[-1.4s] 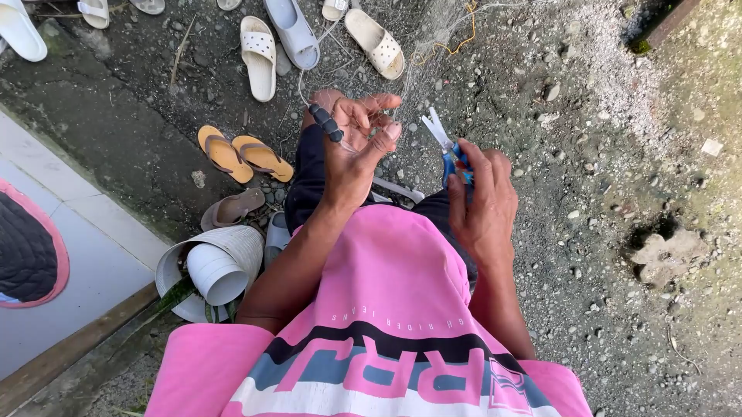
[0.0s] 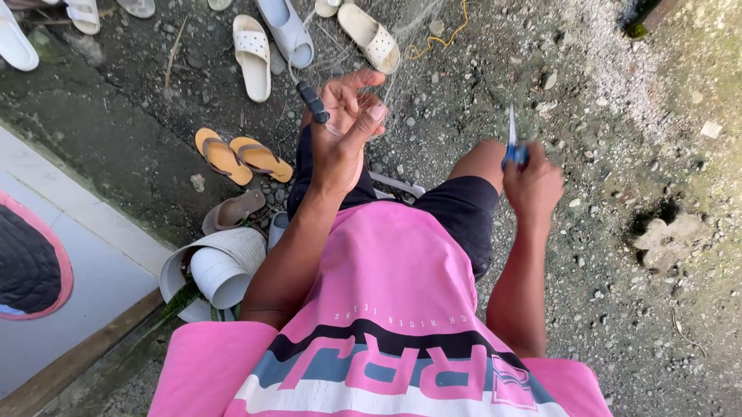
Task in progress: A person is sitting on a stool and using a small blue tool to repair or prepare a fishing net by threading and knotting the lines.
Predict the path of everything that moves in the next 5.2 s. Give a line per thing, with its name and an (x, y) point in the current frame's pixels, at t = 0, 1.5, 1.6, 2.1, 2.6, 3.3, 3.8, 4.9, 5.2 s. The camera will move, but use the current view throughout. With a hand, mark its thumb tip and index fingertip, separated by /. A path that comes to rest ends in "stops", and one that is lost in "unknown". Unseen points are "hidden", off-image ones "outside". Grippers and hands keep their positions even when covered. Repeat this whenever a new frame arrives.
blue-handled scissors: (512, 144) hidden hidden (497, 193) stops
blue netting needle: hidden (511, 155) (516, 142) (627, 153) (534, 172) (472, 183) (501, 149) (488, 153) (482, 166)
black sinker weights on cord: (312, 101) (396, 124) (402, 126) (375, 131) (342, 107) (355, 120) (348, 112) (358, 94) (399, 109)
translucent fishing net: (400, 29) (462, 22) (453, 20) (434, 50) (419, 64) (439, 71) (449, 61) (455, 54) (467, 59)
left hand: (380, 112)/(354, 112) (441, 150)/(451, 128) (449, 172)/(457, 121) (424, 162)/(430, 156) (379, 139)/(383, 137) (403, 149)/(406, 147) (381, 132)/(377, 126) (374, 81)/(390, 94) (431, 130)/(429, 114)
right hand: (514, 158)/(525, 152) (494, 163)/(465, 149) (500, 150)/(466, 136) (642, 164)/(620, 132) (481, 154)/(491, 148) (415, 161)/(427, 135) (457, 124)/(455, 118) (457, 131)/(457, 129) (452, 143)/(451, 142)

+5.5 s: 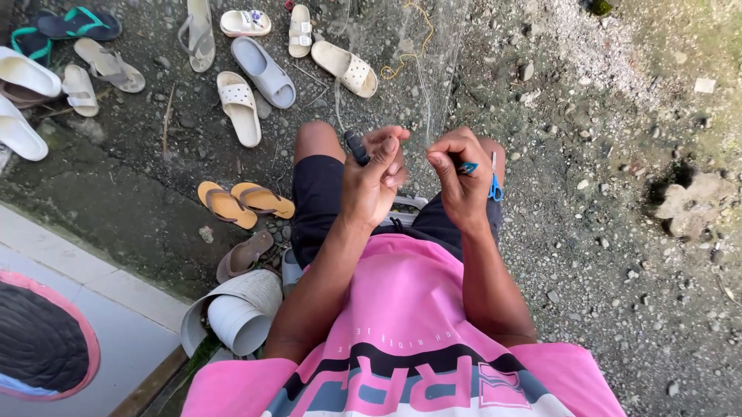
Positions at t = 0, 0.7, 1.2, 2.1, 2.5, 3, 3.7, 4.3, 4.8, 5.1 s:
blue netting needle: (467, 168) (473, 163) (464, 156) (458, 153) (448, 158) (432, 133) (403, 129) (391, 178) (470, 174) (462, 151)
translucent fishing net: (427, 56) outside (431, 17) (376, 95) (376, 98) (367, 96) (380, 86) (385, 79) (382, 88) (381, 92)
left hand: (393, 139)/(398, 128) (394, 129)/(397, 129) (389, 123)/(395, 115) (402, 139)/(408, 124) (396, 148)/(406, 138) (387, 136)/(400, 129) (394, 140)/(404, 129) (383, 130)/(396, 124) (384, 132)/(394, 126) (381, 136)/(395, 133)
right hand: (431, 152)/(431, 149) (440, 144)/(441, 143) (431, 132)/(429, 132) (421, 137)/(424, 132) (411, 133)/(415, 129) (398, 157)/(417, 120) (398, 138)/(395, 106) (391, 173)/(423, 134) (498, 182)/(489, 170) (442, 149)/(442, 151)

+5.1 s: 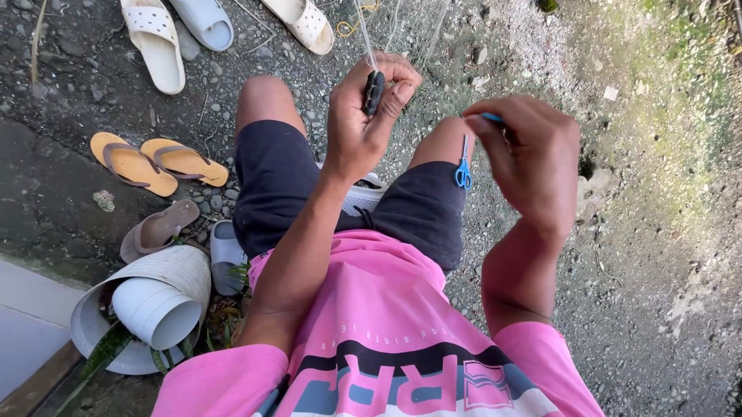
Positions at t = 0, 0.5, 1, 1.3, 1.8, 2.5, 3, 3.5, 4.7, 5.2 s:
blue netting needle: (492, 118) (446, 219) (451, 148) (454, 98) (436, 92) (348, 245) (524, 62) (487, 39) (429, 68) (428, 61)
black sinker weights on cord: (372, 93) (394, 102) (360, 88) (363, 89) (369, 80) (376, 88) (368, 99) (337, 95) stops
translucent fishing net: (412, 25) (432, 35) (411, 23) (411, 25) (413, 19) (410, 0) (401, 22) (395, 13) (394, 19) (402, 25)
left hand: (406, 84)/(414, 85) (420, 97)/(423, 100) (402, 106)/(402, 82) (393, 98)/(409, 70) (383, 87)/(423, 84) (407, 95)/(420, 57) (411, 106)/(414, 90) (372, 84)/(376, 96) (373, 84)/(373, 96) (369, 82)/(369, 98)
right hand: (469, 112)/(465, 116) (414, 193)/(399, 178) (421, 188)/(390, 152) (434, 86)/(448, 94) (439, 90)/(443, 91) (333, 258)/(321, 263) (496, 67)/(476, 64) (489, 46)/(466, 33) (435, 55)/(442, 70) (445, 48)/(443, 63)

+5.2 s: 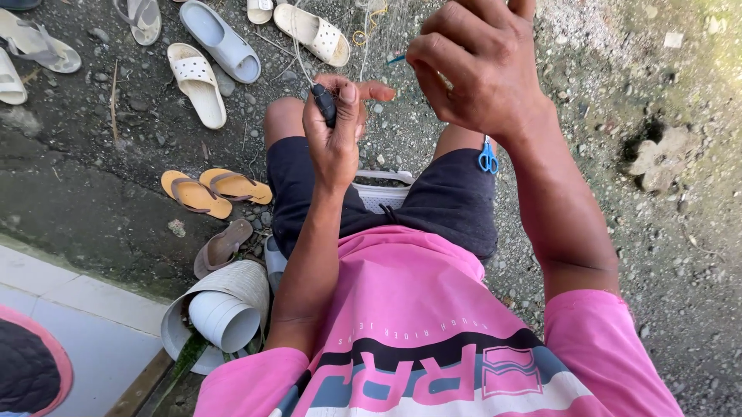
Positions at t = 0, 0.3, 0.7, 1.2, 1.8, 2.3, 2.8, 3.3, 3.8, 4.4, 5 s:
blue netting needle: (401, 58) (401, 55) (400, 64) (383, 243) (403, 98) (412, 99) (414, 93) (416, 97) (519, 146) (419, 166) (410, 178)
black sinker weights on cord: (325, 104) (326, 102) (329, 98) (316, 92) (333, 102) (334, 85) (339, 96) (343, 97) (345, 106) (340, 103) (338, 102)
translucent fishing net: (371, 29) (385, 33) (393, 17) (388, 8) (398, 8) (395, 7) (391, 6) (395, 7) (398, 20) (392, 26) (384, 35)
left hand: (349, 89)/(356, 102) (351, 90)/(356, 102) (357, 89)/(358, 100) (340, 84)/(344, 100) (370, 105)/(356, 109) (348, 88)/(360, 108) (367, 99)/(360, 106) (366, 99)/(362, 111) (382, 109)/(374, 107) (377, 103)/(371, 103) (373, 105)/(368, 107)
right hand: (415, 42)/(416, 57) (416, 40)/(412, 52) (400, 71)/(396, 67) (362, 261)/(358, 266) (413, 97)/(407, 91) (396, 87)/(400, 87) (404, 81)/(406, 87) (403, 82)/(408, 92) (523, 153)/(496, 138) (391, 159)/(381, 147) (396, 172)/(384, 155)

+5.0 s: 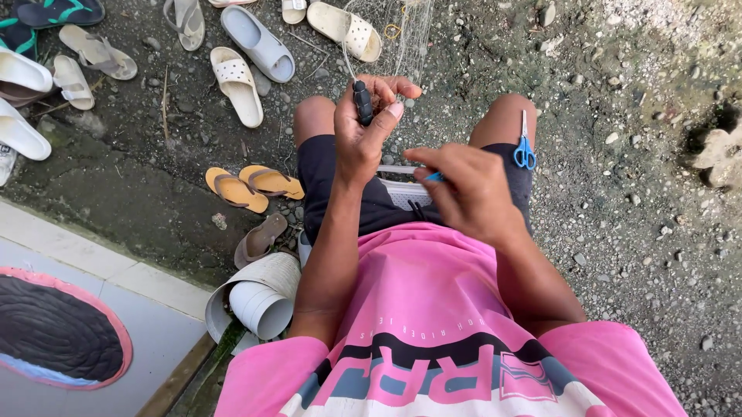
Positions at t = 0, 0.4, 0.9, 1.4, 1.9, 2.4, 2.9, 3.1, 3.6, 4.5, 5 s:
blue netting needle: (435, 177) (455, 175) (436, 125) (415, 70) (434, 94) (453, 119) (421, 89) (424, 88) (422, 86) (420, 83) (527, 67)
black sinker weights on cord: (362, 102) (364, 98) (362, 97) (363, 75) (361, 80) (349, 93) (358, 104) (359, 100) (347, 91) (353, 94) (359, 105)
translucent fishing net: (408, 32) (406, 34) (403, 28) (409, 12) (409, 10) (410, 27) (415, 31) (422, 23) (405, 6) (413, 14) (401, 34)
left hand: (397, 105)/(392, 106) (403, 96)/(390, 103) (384, 85)/(392, 101) (384, 74)/(384, 102) (382, 66)/(402, 84) (380, 101)/(368, 107) (403, 122)/(380, 113) (402, 121)/(381, 108) (374, 82)/(377, 97) (376, 89)/(379, 105) (403, 106)/(377, 110)
right hand: (420, 172)/(408, 155) (426, 178)/(417, 155) (445, 128)/(416, 103) (414, 64)/(412, 54) (430, 127)/(422, 110) (439, 146)/(429, 102) (424, 82)/(430, 75) (424, 93)/(429, 75) (368, 269)/(353, 279) (408, 88)/(416, 82) (503, 74)/(485, 60)

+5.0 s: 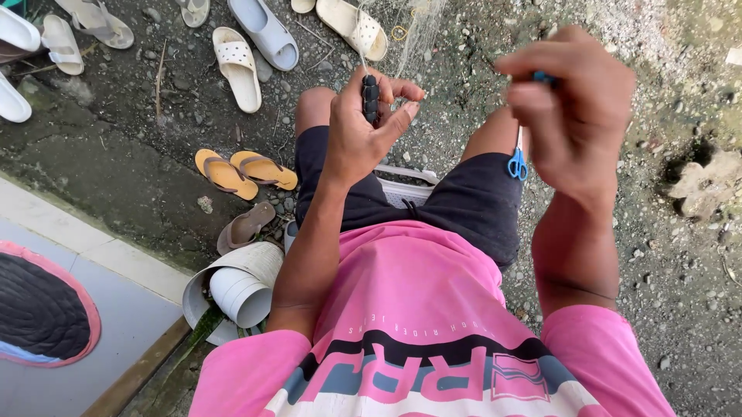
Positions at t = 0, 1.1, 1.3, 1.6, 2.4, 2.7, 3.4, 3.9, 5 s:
blue netting needle: (541, 78) (432, 159) (438, 120) (444, 118) (434, 126) (430, 129) (467, 120) (458, 111) (513, 116)
black sinker weights on cord: (370, 98) (364, 107) (370, 106) (373, 100) (372, 81) (384, 87) (375, 105) (387, 115) (369, 105)
translucent fishing net: (420, 32) (418, 58) (425, 54) (433, 53) (430, 4) (431, 11) (422, 55) (415, 67) (402, 72)
left hand: (413, 104)/(388, 105) (418, 123)/(387, 107) (412, 115)/(387, 113) (401, 102)/(400, 107) (405, 92)/(393, 83) (425, 110)/(403, 90) (420, 110)/(393, 109) (424, 110)/(399, 114) (411, 108)/(386, 109)
right hand: (518, 82)/(501, 67) (439, 174)/(403, 165) (434, 119)/(438, 111) (431, 104)/(439, 110) (418, 172)/(386, 162) (432, 116)/(444, 108) (479, 107)/(472, 95) (464, 95)/(461, 83) (478, 111)/(460, 114)

